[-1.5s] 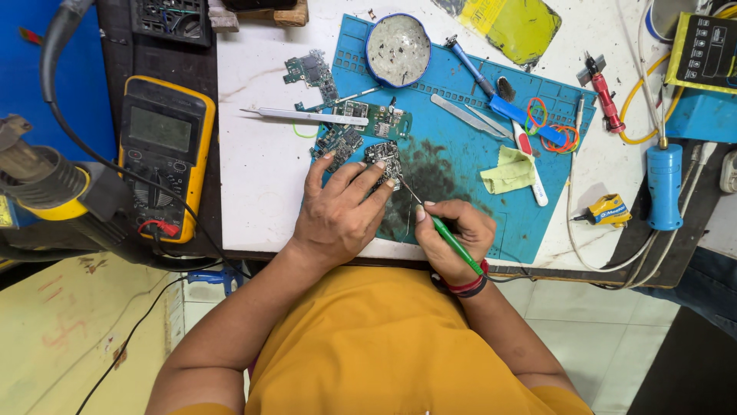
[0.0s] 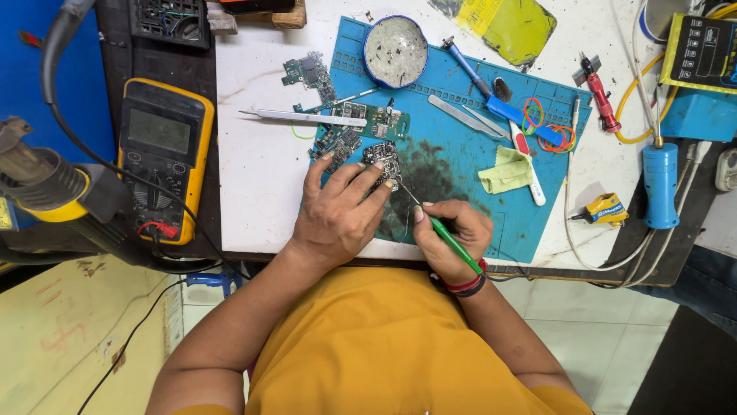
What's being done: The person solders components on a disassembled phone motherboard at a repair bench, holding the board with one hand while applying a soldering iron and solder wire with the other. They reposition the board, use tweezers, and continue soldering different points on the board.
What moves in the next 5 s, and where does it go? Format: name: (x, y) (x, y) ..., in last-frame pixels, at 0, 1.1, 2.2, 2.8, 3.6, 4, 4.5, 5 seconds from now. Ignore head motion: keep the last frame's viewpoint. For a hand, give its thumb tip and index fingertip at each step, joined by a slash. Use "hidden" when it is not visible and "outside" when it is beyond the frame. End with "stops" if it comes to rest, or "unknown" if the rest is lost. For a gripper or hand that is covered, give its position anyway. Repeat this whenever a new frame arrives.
small black phone motherboard: (383, 166) (383, 165) (388, 171) (395, 180) stops
left hand: (382, 201)/(387, 183) (382, 200)/(386, 182) (380, 198)/(381, 160) (383, 197)/(390, 162) (385, 201)/(388, 179) stops

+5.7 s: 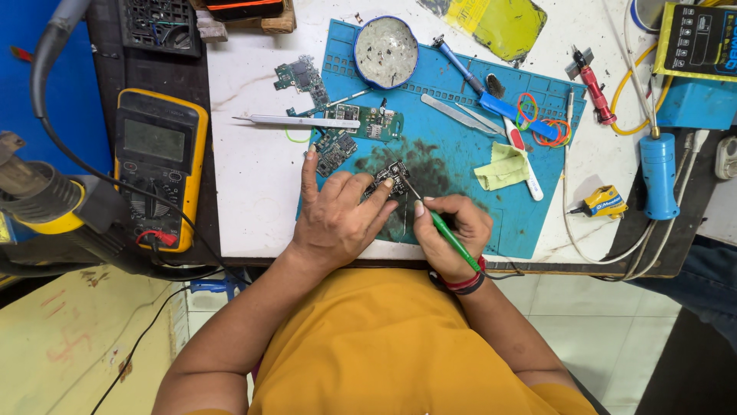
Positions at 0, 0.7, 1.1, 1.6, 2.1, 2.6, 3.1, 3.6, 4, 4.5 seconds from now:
green-handled precision tool: (442, 228) (439, 228) (438, 226) (468, 230) (472, 238) (441, 236) (437, 235) (435, 233) (445, 232) (442, 232)
left hand: (393, 206)/(388, 180) (392, 207)/(387, 181) (392, 205)/(388, 181) (379, 203)/(387, 182) (393, 213)/(373, 159) (390, 208)/(374, 149) (389, 207)/(373, 150) (389, 207)/(373, 150) (384, 211)/(380, 153) (390, 211)/(378, 156)
right hand: (420, 205)/(429, 204) (418, 205)/(426, 203) (417, 204)/(425, 202) (447, 203)/(456, 202) (449, 213)/(458, 213) (417, 215)/(425, 214) (415, 214)/(423, 215) (413, 214)/(419, 213) (422, 212)/(432, 209) (419, 212)/(426, 212)

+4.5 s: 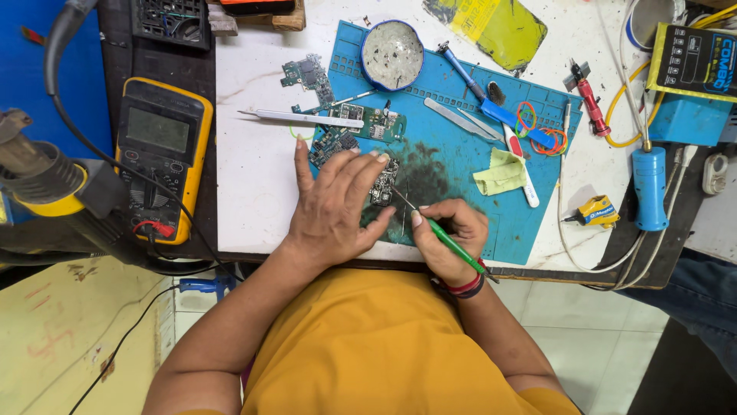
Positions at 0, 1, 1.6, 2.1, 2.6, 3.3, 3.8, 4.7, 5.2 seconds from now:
small black phone motherboard: (383, 181) (388, 179) (388, 180) (386, 178) (387, 176) (387, 179) (391, 184) (394, 178) (397, 169)
left hand: (390, 212)/(382, 156) (384, 207)/(386, 153) (382, 202)/(379, 159) (380, 201)/(376, 158) (380, 202)/(376, 159) (381, 202)/(377, 160) (378, 206)/(383, 162) (378, 209)/(381, 177) (378, 201)/(384, 186)

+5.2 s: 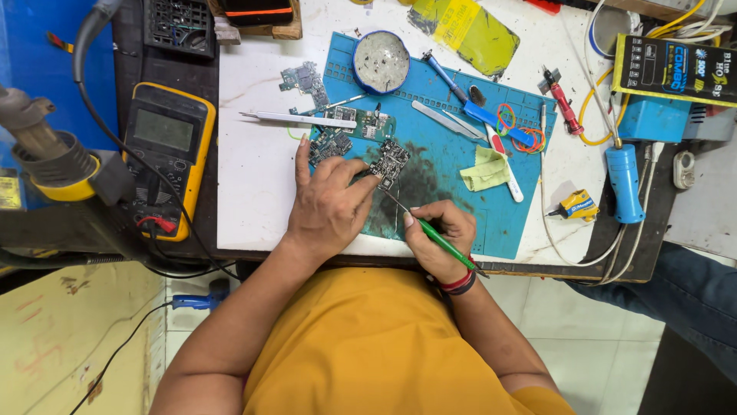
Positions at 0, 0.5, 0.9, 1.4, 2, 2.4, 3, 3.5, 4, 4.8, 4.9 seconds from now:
small black phone motherboard: (388, 164) (389, 162) (389, 161) (389, 161) (389, 161) (389, 163) (395, 165) (398, 179) (391, 180) (380, 175) (379, 174)
green-handled precision tool: (431, 233) (428, 230) (428, 230) (429, 231) (428, 230) (439, 229) (479, 238) (484, 241) (472, 229) (441, 214) (439, 213)
left hand: (371, 194)/(377, 179) (371, 194)/(376, 178) (372, 194)/(377, 179) (372, 193)/(377, 180) (372, 193)/(376, 179) (371, 194)/(377, 180) (374, 204)/(403, 183) (393, 198)/(380, 171) (387, 201)/(376, 167) (381, 196)/(384, 173) (383, 195)/(384, 172)
right hand: (409, 214)/(416, 214) (407, 213)/(414, 213) (407, 213)/(413, 213) (406, 213)/(412, 212) (405, 211)/(411, 211) (418, 211)/(425, 208) (452, 211)/(460, 210) (459, 210)/(466, 211) (449, 203)/(455, 201) (419, 195)/(428, 194) (417, 194)/(425, 192)

